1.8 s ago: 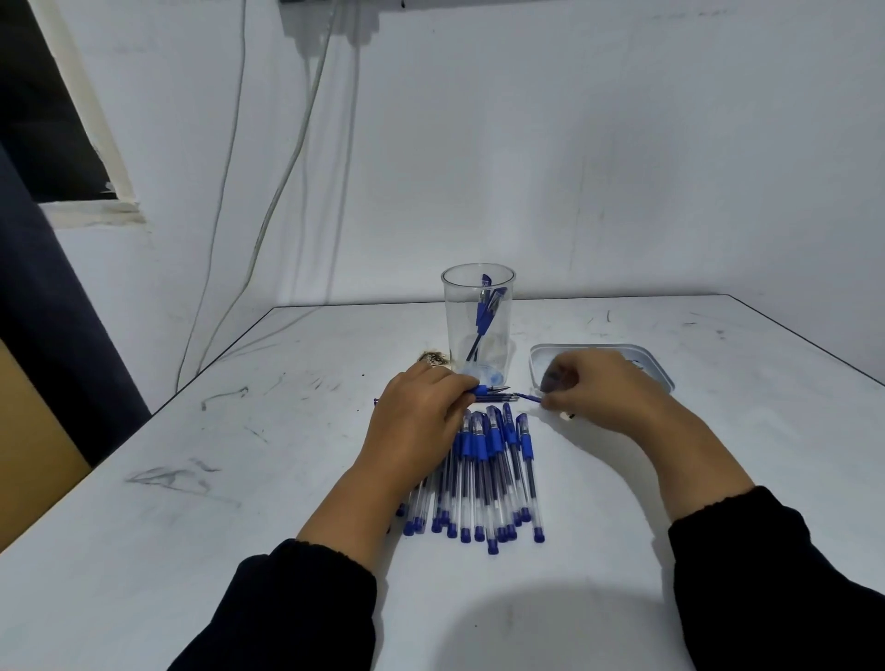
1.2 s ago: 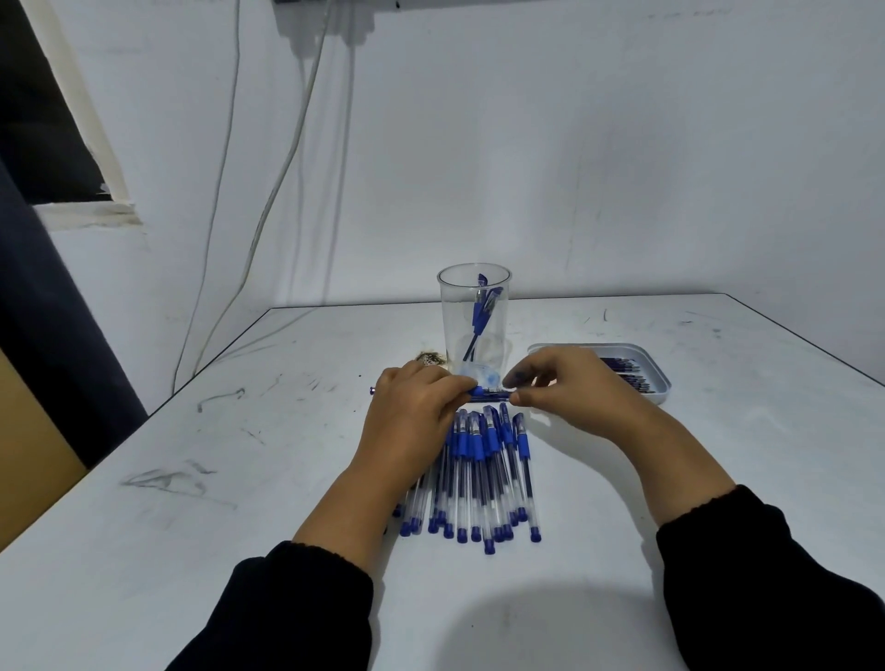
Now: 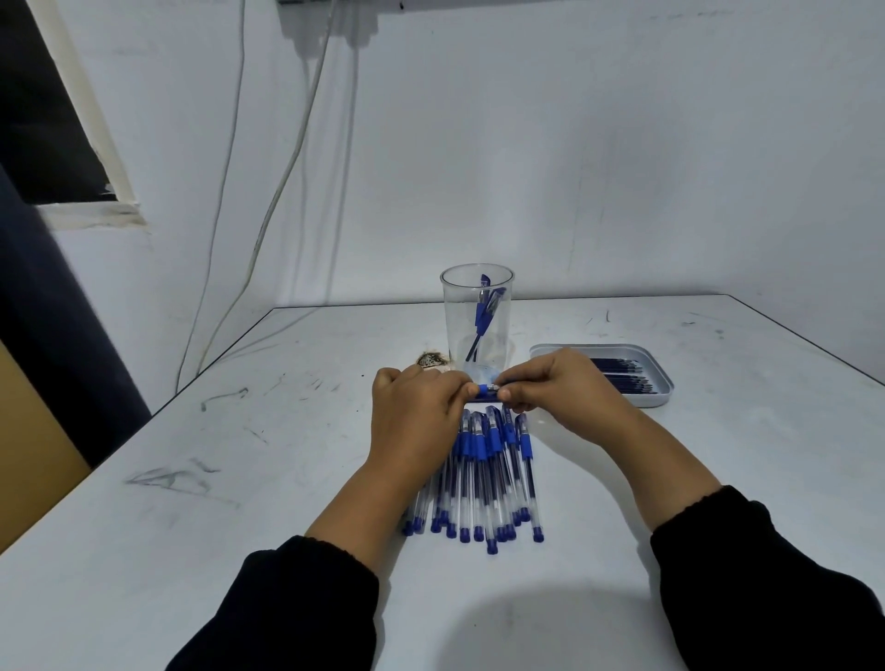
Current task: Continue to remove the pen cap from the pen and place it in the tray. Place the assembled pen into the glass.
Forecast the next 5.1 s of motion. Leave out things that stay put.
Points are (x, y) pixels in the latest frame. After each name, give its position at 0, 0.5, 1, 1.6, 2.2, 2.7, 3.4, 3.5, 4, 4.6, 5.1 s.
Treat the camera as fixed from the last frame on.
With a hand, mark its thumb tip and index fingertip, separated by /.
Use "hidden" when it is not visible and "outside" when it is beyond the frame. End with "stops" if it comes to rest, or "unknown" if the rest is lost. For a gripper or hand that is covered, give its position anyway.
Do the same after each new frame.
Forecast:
blue gel pen: (467, 393) (528, 291) (485, 308) (484, 321) hidden hidden hidden hidden hidden hidden hidden
blue gel pen: (531, 477) (531, 477) (531, 477) (531, 477) (530, 478) (547, 454) (466, 416) (457, 410) (451, 421) (441, 420) (419, 415)
clear pen cap with blue clip: (499, 393) (568, 286) (499, 277) (495, 296) hidden hidden hidden hidden hidden hidden hidden
clear pen cap with blue clip: (523, 423) (523, 423) (523, 423) (523, 423) (521, 425) (543, 400) (505, 404) (504, 408) (511, 414) (512, 416) (540, 419)
left hand: (469, 376)/(471, 379) (443, 343)/(431, 323) (480, 317)/(444, 299) (475, 328)/(440, 304) (489, 441)/(491, 404) (490, 439)/(492, 407) (483, 411)/(487, 387) (478, 409)/(485, 387) (495, 411)/(489, 412) (496, 414)/(497, 402) (468, 402)/(474, 378)
right hand: (499, 393)/(490, 383) (579, 284)/(591, 271) (504, 257)/(498, 252) (509, 282)/(507, 261) (508, 428)/(519, 415) (537, 398)/(533, 391) (503, 399)/(504, 390) (502, 412)/(497, 403) (502, 427)/(498, 411) (506, 426)/(503, 414) (538, 416)/(545, 416)

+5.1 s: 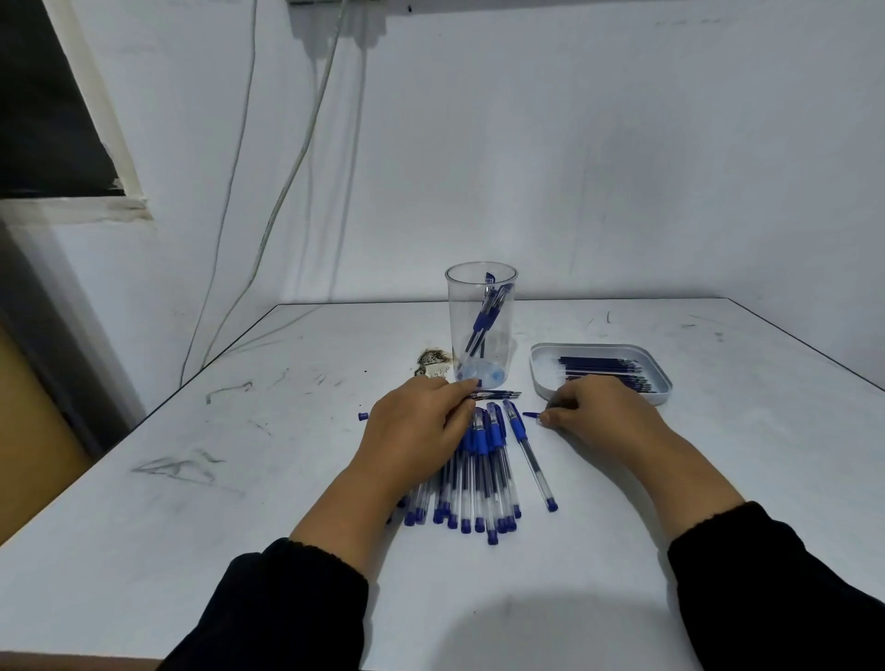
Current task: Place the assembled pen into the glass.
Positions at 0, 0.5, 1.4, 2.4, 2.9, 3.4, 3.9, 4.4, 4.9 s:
blue gel pen: (422, 408) (423, 408) (440, 408) (441, 406) (442, 407) (431, 405) (431, 406) (438, 406) (383, 376)
small silver pen tip: hidden hidden (497, 408) (498, 404) (502, 404) (539, 399) (543, 424) stops
thin blue ink refill: hidden hidden hidden hidden hidden hidden hidden (497, 402) (534, 377)
left hand: (469, 397)/(476, 373) (471, 398)/(478, 376) (483, 407)/(488, 392) (480, 406)/(487, 394) (482, 407)/(489, 392) (477, 400)/(482, 384) (474, 404)/(480, 392) (478, 407)/(485, 394) (415, 381)/(427, 369)
right hand: (539, 412)/(545, 413) (517, 443)/(515, 410) (493, 414)/(492, 398) (497, 402)/(493, 399) (505, 409)/(500, 401) (540, 400)/(536, 399) (545, 433)/(532, 425) (496, 403)/(491, 399) (563, 377)/(555, 377)

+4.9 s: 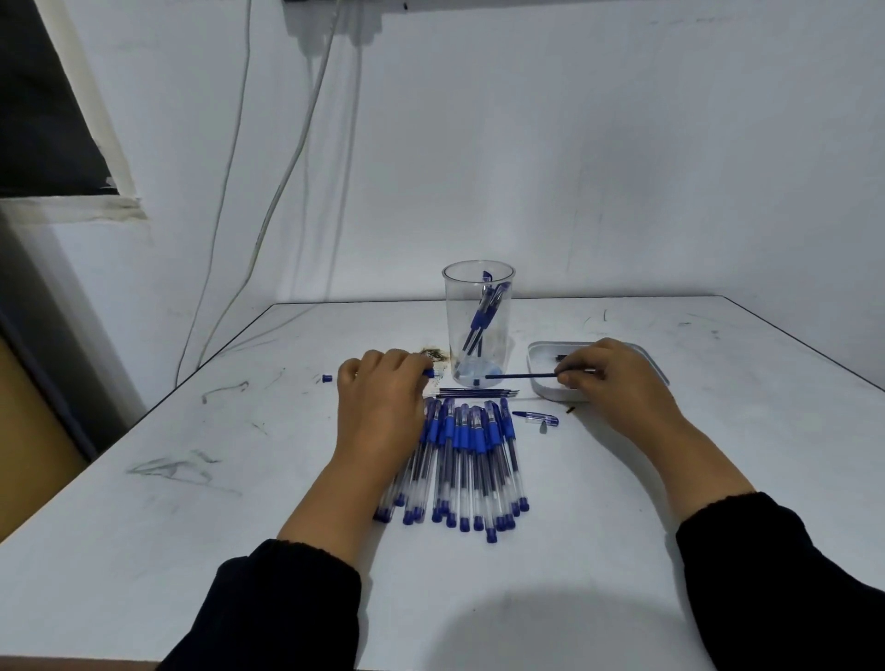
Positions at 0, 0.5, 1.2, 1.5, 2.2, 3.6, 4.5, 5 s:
blue gel pen: (380, 375) (389, 378) (393, 381) (403, 382) (405, 384) stops
thin blue ink refill: (532, 375) (478, 381) (482, 389) (482, 389) (482, 389) hidden hidden hidden
thin blue ink refill: hidden hidden hidden hidden (582, 370) (501, 378) (512, 379) (495, 381)
left hand: (413, 380)/(425, 367) (422, 380)/(434, 368) (429, 378)/(439, 368) (441, 386)/(451, 375) (443, 387)/(454, 374) (449, 383)/(453, 370) stops
right hand: (561, 375)/(553, 375) (508, 369)/(505, 368) (512, 363)/(511, 363) (575, 360)/(571, 358) (591, 374)/(577, 376) (514, 373)/(502, 376) (523, 395)/(509, 353) (520, 376)/(519, 384)

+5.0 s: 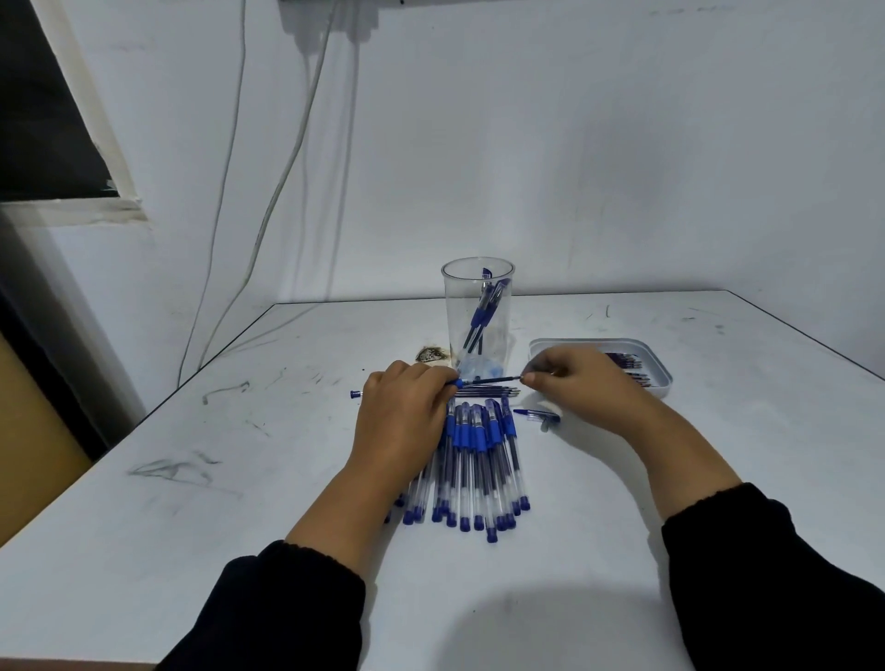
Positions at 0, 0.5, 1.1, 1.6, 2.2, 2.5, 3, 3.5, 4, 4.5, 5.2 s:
blue gel pen: (408, 389) (427, 393) (422, 392) (425, 392) (428, 390) (430, 390) (430, 389) (430, 389) (420, 387) (418, 388) (457, 388)
clear pen cap with blue clip: (536, 414) (536, 414) (536, 414) hidden hidden hidden hidden hidden (535, 414) (496, 390) (503, 386)
small silver pen tip: (545, 425) (545, 425) (525, 397) (490, 389) (488, 385) (489, 385) (489, 387) (490, 387) (479, 382) hidden hidden
left hand: (450, 386)/(454, 374) (465, 394)/(471, 382) (462, 392)/(467, 380) (461, 391)/(466, 377) (465, 392)/(468, 380) (468, 394)/(470, 381) (469, 394)/(472, 381) (468, 394)/(471, 379) (460, 390)/(462, 376) (455, 392)/(458, 377) (463, 387)/(460, 372)
right hand: (521, 374)/(519, 381) (493, 372)/(495, 403) (524, 406)/(521, 402) (493, 391)/(488, 386) (488, 372)/(483, 389) (488, 374)/(488, 407) (487, 379)/(488, 404) (487, 376)/(486, 399) (533, 416)/(536, 416) (506, 393)/(507, 389) (501, 398)/(492, 381)

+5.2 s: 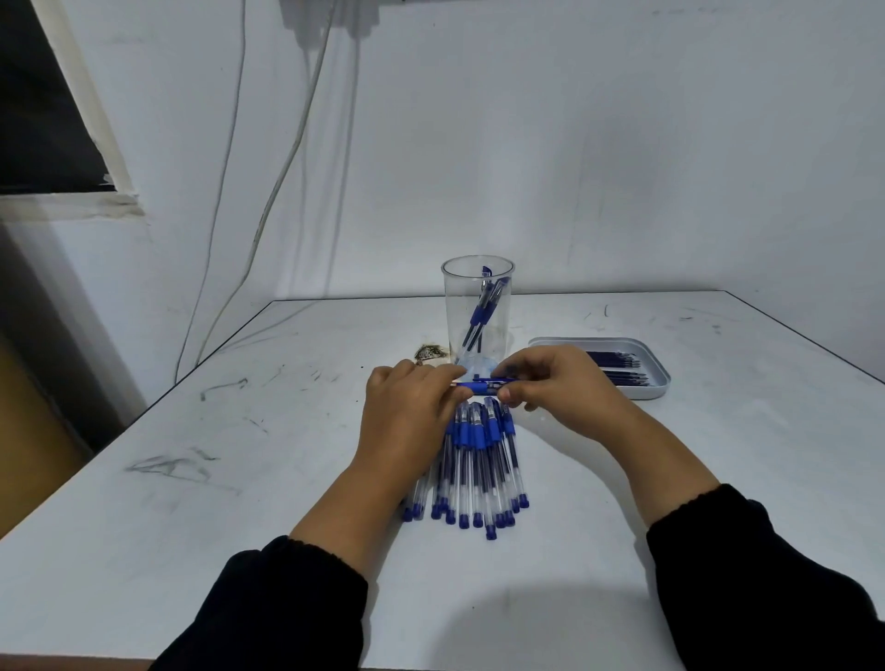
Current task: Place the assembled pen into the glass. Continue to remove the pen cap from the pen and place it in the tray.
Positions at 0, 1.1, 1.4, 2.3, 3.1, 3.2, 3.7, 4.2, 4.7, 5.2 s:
blue gel pen: (456, 386) (557, 221) (502, 245) (482, 314) hidden hidden hidden hidden hidden hidden
blue gel pen: (513, 452) (513, 452) (513, 452) (513, 452) (529, 450) (531, 451) (536, 455) (548, 456) (492, 403) (451, 395)
clear pen cap with blue clip: (503, 383) (614, 194) (505, 205) hidden hidden hidden hidden hidden hidden hidden
clear pen cap with blue clip: (504, 404) (504, 404) (504, 404) (504, 404) (507, 406) (508, 407) (515, 407) (526, 399) (530, 377) (505, 389)
left hand: (463, 385)/(460, 370) (450, 320)/(429, 293) (491, 304)/(433, 257) (465, 348)/(441, 312) (496, 429)/(496, 394) (495, 428)/(495, 395) (496, 428)/(494, 397) (495, 429)/(493, 398) (470, 366)/(490, 390) (473, 392)/(472, 380)
right hand: (501, 396)/(491, 378) (609, 202)/(631, 175) (511, 208)/(493, 189) (524, 309)/(514, 304) (523, 403)/(526, 419) (521, 399)/(530, 420) (516, 406)/(519, 402) (524, 402)/(526, 387) (524, 382)/(527, 367) (506, 399)/(497, 384)

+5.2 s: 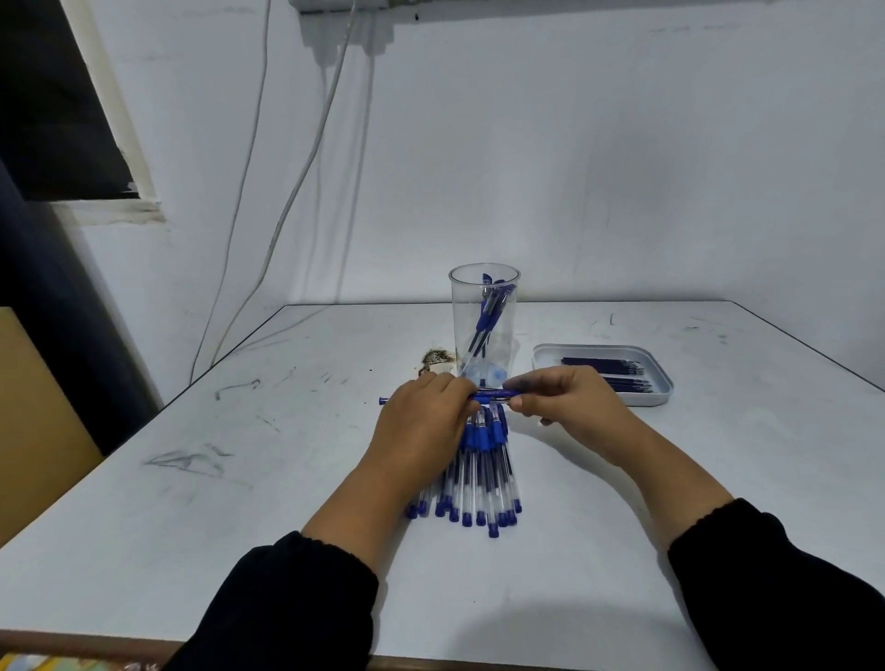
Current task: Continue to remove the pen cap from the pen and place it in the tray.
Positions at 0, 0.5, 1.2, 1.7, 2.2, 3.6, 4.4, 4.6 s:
blue gel pen: (456, 397) (447, 407) (416, 402) (428, 398) (442, 397) (442, 397) (432, 394) (431, 395)
clear pen cap with blue clip: (509, 393) (510, 408) (540, 395) (525, 414) hidden hidden (530, 415) (530, 415)
small silver pen tip: hidden hidden hidden hidden (500, 396) (502, 397) (520, 384) (533, 389)
left hand: (477, 395)/(477, 384) (494, 408)/(491, 408) (471, 384)/(472, 371) (462, 401)/(476, 382) (476, 403)/(481, 387) (477, 400)/(480, 387) (472, 395)/(474, 384) (470, 395)/(473, 384)
right hand: (509, 402)/(501, 388) (505, 421)/(500, 404) (544, 394)/(540, 398) (538, 402)/(537, 407) (503, 384)/(496, 400) (498, 411)/(494, 387) (521, 391)/(514, 379) (531, 392)/(526, 382)

